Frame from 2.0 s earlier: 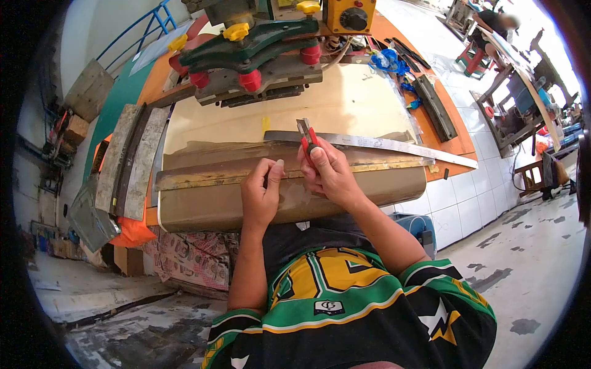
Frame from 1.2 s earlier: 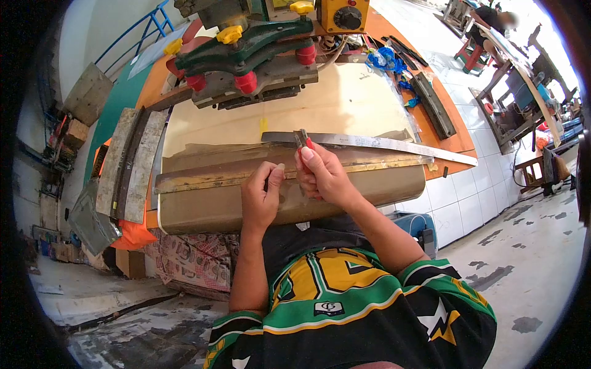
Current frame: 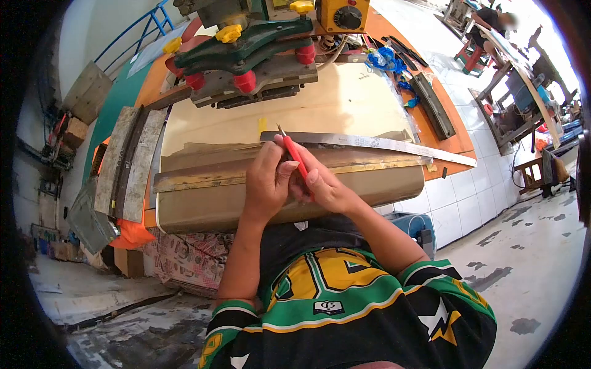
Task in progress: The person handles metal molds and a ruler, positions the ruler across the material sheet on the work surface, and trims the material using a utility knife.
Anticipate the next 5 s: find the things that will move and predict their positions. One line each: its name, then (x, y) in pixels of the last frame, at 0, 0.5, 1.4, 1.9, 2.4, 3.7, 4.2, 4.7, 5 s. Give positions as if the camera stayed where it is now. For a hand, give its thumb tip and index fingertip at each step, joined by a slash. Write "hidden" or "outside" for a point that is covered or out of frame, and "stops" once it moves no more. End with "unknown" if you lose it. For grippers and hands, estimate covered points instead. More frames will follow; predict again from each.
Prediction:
red utility knife: (295, 157) (285, 162) (285, 190) (276, 232) (290, 217) (305, 215) (311, 208) (285, 264) (292, 257)
left hand: (299, 159)/(289, 154) (280, 147)/(273, 154) (270, 184)/(273, 192) (259, 231)/(268, 231) (270, 236)/(280, 223) (299, 235)/(304, 232) (303, 230)/(310, 225) (312, 243)/(317, 234) (315, 237)/(313, 231)
right hand: (310, 172)/(281, 146) (290, 179)/(278, 145) (287, 219)/(277, 159) (298, 223)/(256, 230) (295, 177)/(291, 188) (286, 185)/(292, 188) (292, 209)/(303, 185) (291, 263)/(290, 243) (300, 257)/(288, 260)

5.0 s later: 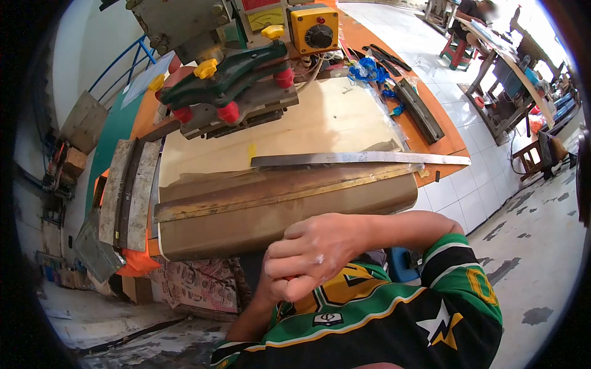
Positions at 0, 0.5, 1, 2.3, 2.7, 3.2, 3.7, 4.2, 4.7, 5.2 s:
red utility knife: (286, 278) (267, 205) (257, 174) (315, 157) (309, 157) (306, 157) (293, 169) (283, 179) (279, 171) (288, 173)
left hand: (308, 257)/(307, 251) (244, 205)/(254, 199) (256, 174)/(250, 154) (296, 187)/(300, 194) (296, 186)/(298, 194) (290, 184)/(294, 191) (287, 184)/(293, 189) (296, 185)/(281, 177) (287, 176)/(281, 175) (293, 177)/(284, 179)
right hand: (294, 277)/(281, 281) (285, 234)/(288, 234) (288, 187)/(292, 175) (317, 149)/(301, 148) (309, 157)/(298, 151) (305, 161)/(296, 163) (291, 172)/(292, 171) (291, 196)/(275, 164) (279, 224)/(281, 157) (288, 221)/(284, 151)

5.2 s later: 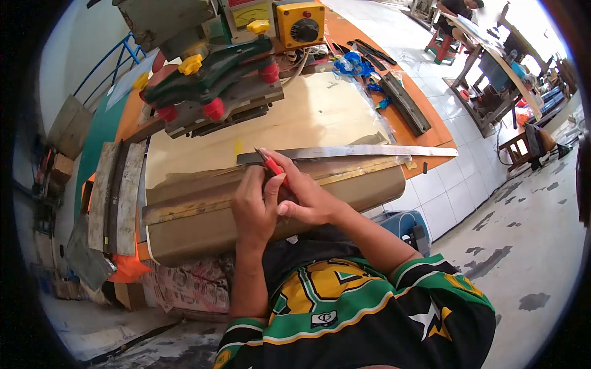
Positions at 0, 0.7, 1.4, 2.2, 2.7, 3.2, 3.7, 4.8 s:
left hand: (281, 173)/(271, 175) (272, 171)/(274, 180) (269, 169)/(270, 179) (268, 174)/(269, 176) (271, 182)/(261, 172) (267, 169)/(270, 175) (250, 171)/(255, 167) (248, 181)/(252, 190)
right hand: (277, 217)/(270, 147) (274, 226)/(270, 155) (271, 234)/(272, 154) (273, 240)/(268, 155) (280, 226)/(261, 164) (274, 240)/(269, 158) (278, 177)/(268, 166) (280, 179)/(272, 170)

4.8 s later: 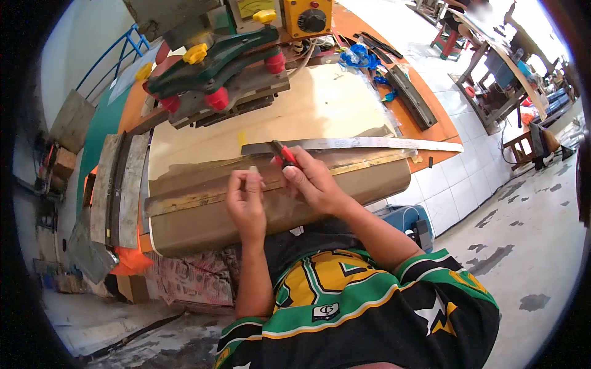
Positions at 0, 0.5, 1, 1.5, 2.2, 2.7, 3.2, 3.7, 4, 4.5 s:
red utility knife: (288, 162) (277, 167) (258, 178) (251, 175) (281, 169) (284, 157) (303, 148) (281, 165) (270, 176) (259, 176)
left hand: (253, 171)/(257, 180) (268, 176)/(271, 166) (259, 180)/(268, 166) (235, 181)/(255, 159) (293, 185)/(278, 156) (285, 183)/(287, 179) (291, 185)/(288, 187) (279, 180)/(276, 180) (283, 180)/(270, 177) (265, 181)/(258, 174)
right hand: (286, 170)/(277, 160) (281, 169)/(279, 157) (277, 173)/(288, 170) (273, 178)/(282, 174) (287, 157)/(294, 162) (282, 161)/(283, 155) (295, 153)/(288, 136) (283, 172)/(273, 153) (277, 194)/(260, 162) (273, 217)/(256, 160)

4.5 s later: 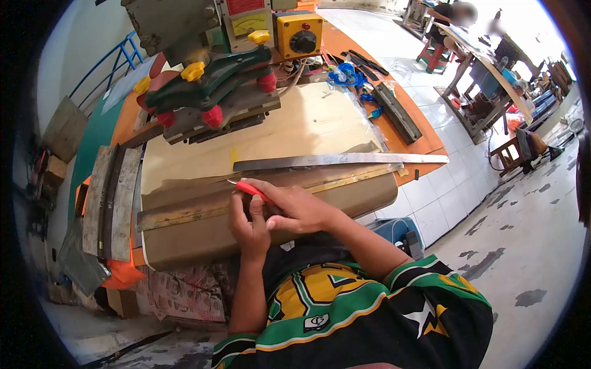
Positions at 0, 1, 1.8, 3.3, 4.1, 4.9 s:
red utility knife: (252, 192) (266, 194) (263, 201) (249, 237) (236, 233) (231, 245)
left hand: (257, 196)/(251, 190) (269, 199)/(258, 194) (261, 204)/(260, 197) (251, 239)/(242, 233) (220, 234)/(243, 225) (218, 251)/(225, 229)
right hand: (266, 230)/(249, 176) (278, 234)/(258, 169) (276, 241)/(255, 175) (251, 278)/(243, 221) (245, 296)/(243, 210) (244, 264)/(224, 220)

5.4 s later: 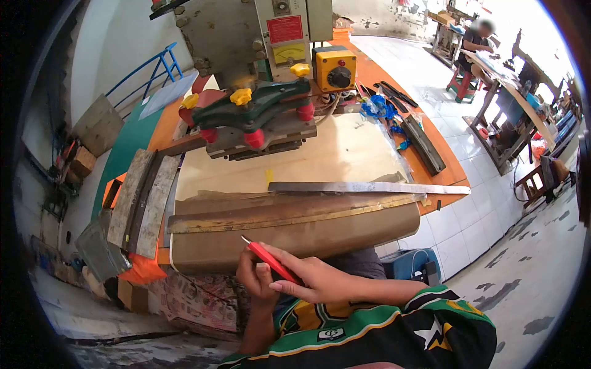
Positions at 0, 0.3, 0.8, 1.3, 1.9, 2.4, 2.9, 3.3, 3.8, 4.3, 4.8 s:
red utility knife: (271, 261) (270, 251) (249, 256) (300, 250) (300, 250) (307, 284) (315, 308) (315, 299) (317, 293) (336, 234) (332, 210)
left hand: (260, 265)/(260, 252) (252, 263)/(252, 249) (244, 261)/(263, 251) (302, 258)/(310, 252) (299, 257)/(311, 258) (307, 293)/(312, 287) (317, 320)/(321, 311) (318, 310)/(318, 296) (316, 305)/(319, 291) (321, 284)/(330, 282) (332, 290)/(331, 289)
right hand: (275, 285)/(266, 246) (283, 271)/(285, 271) (286, 261)/(294, 244) (302, 235)/(306, 233) (307, 221)/(309, 226) (323, 277)/(332, 277) (330, 307)/(347, 300) (312, 312)/(307, 291) (310, 300)/(288, 305) (342, 219)/(318, 224) (335, 194)/(319, 212)

